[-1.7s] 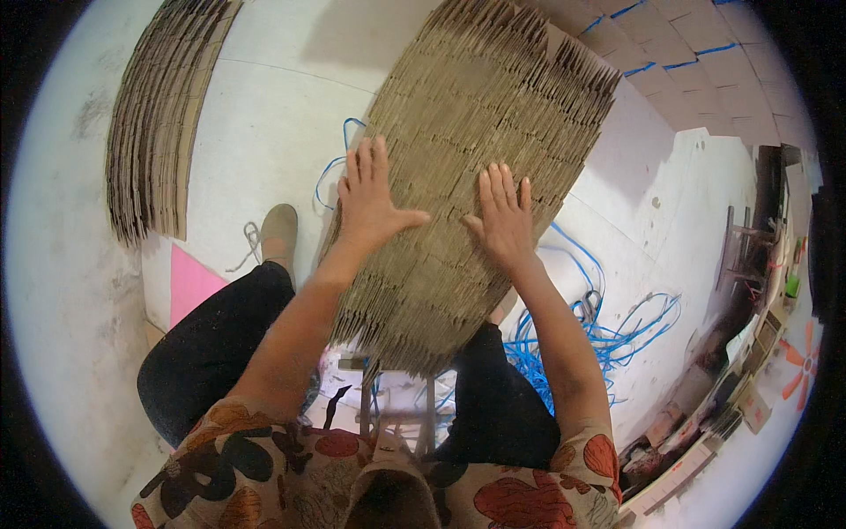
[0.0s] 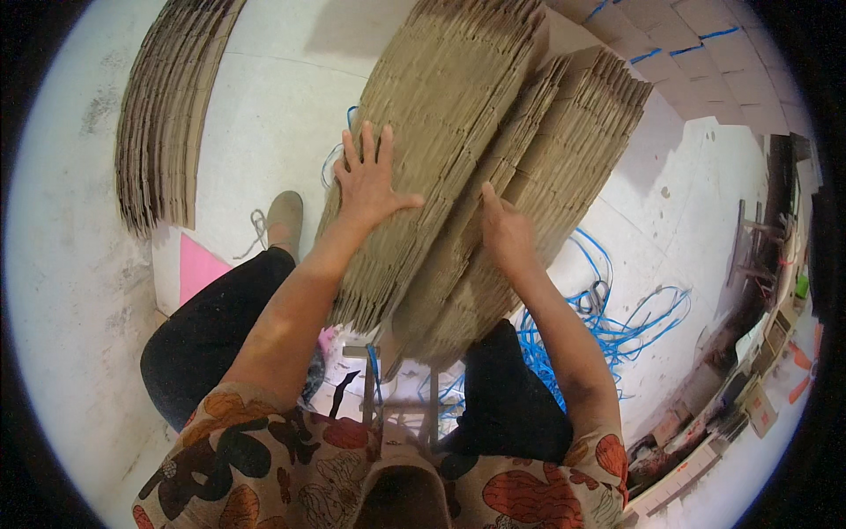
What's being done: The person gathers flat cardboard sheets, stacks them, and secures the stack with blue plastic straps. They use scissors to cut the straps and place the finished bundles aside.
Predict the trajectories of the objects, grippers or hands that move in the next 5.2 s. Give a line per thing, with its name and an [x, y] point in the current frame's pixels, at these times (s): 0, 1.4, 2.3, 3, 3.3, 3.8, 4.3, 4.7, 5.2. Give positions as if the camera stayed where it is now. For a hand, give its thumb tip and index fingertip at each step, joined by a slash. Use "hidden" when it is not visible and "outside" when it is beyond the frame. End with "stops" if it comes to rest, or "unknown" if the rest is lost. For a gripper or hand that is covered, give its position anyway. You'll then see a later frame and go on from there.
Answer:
stack of flat brown cardboard sheets: [465, 183] [454, 202] [504, 131] [606, 65] [580, 69] [597, 78] [570, 91] [503, 152] [474, 191]
left hand: [417, 204]/[384, 131] [406, 162]/[396, 148] [364, 189]/[359, 132] outside [445, 2]/outside outside [471, 25]/outside [344, 21]/outside [416, 193]/[406, 150]
right hand: [481, 215]/[488, 184] [540, 194]/[530, 188] [545, 238]/[563, 205] [711, 116]/[722, 99] [669, 110]/[680, 88] [751, 94]/[734, 70] [676, 109]/[684, 94] [716, 163]/[721, 138] [529, 210]/[537, 197]

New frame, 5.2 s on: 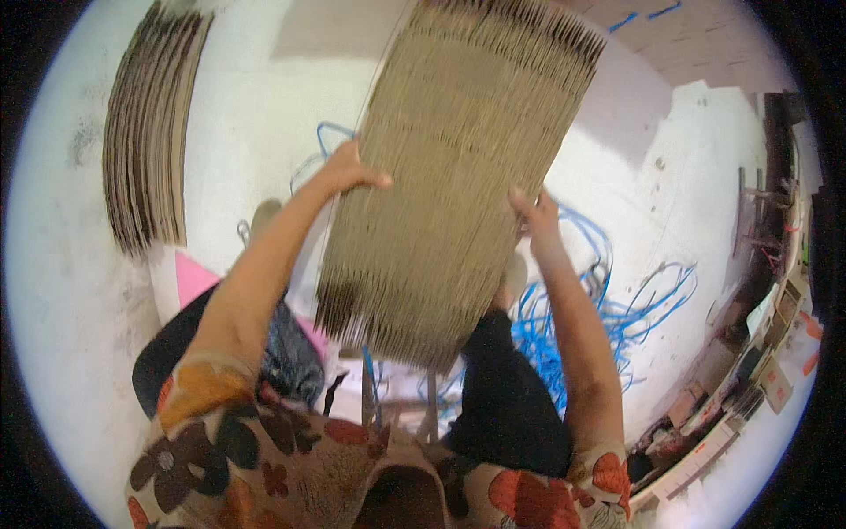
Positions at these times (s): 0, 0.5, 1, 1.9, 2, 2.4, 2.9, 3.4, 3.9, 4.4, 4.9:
stack of flat brown cardboard sheets: [452, 179] [462, 160] [460, 155] stops
right hand: [512, 193]/[521, 179] [589, 132]/[598, 135] [594, 61]/[600, 73] [592, 61]/[596, 51] [584, 54]/[590, 50] [575, 49]/[588, 45] [568, 42]/[579, 39] [557, 34]/[571, 33] [544, 30]/[560, 24] [534, 25]/[553, 17] [529, 36]/[521, 17]

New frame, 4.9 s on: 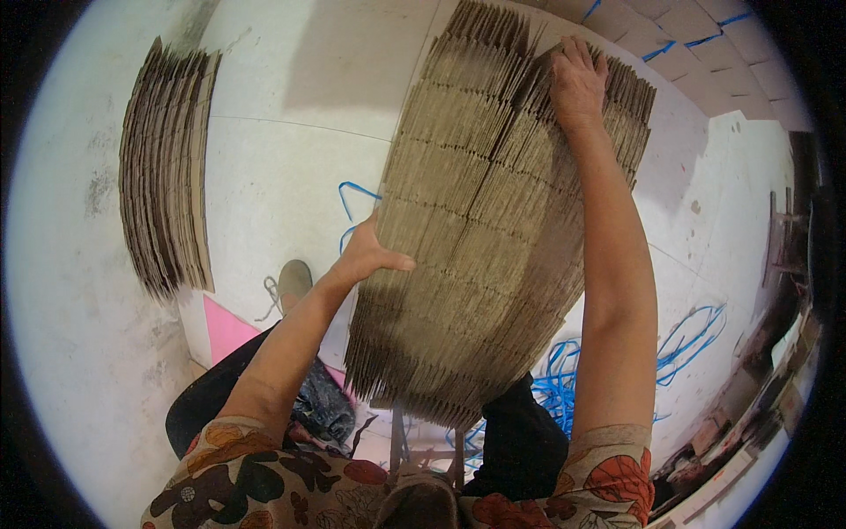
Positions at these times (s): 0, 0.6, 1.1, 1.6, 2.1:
stack of flat brown cardboard sheets: [485, 218] [484, 216] [481, 216] [468, 217] [462, 222]
left hand: [411, 263]/[403, 210] [412, 264]/[404, 209] [414, 264]/[404, 208] [400, 243]/[353, 182] [406, 242]/[370, 185]
right hand: [561, 75]/[552, 53] [557, 64]/[529, 36] [544, 55]/[503, 29] [516, 64]/[535, 37] [437, 262]/[426, 214]

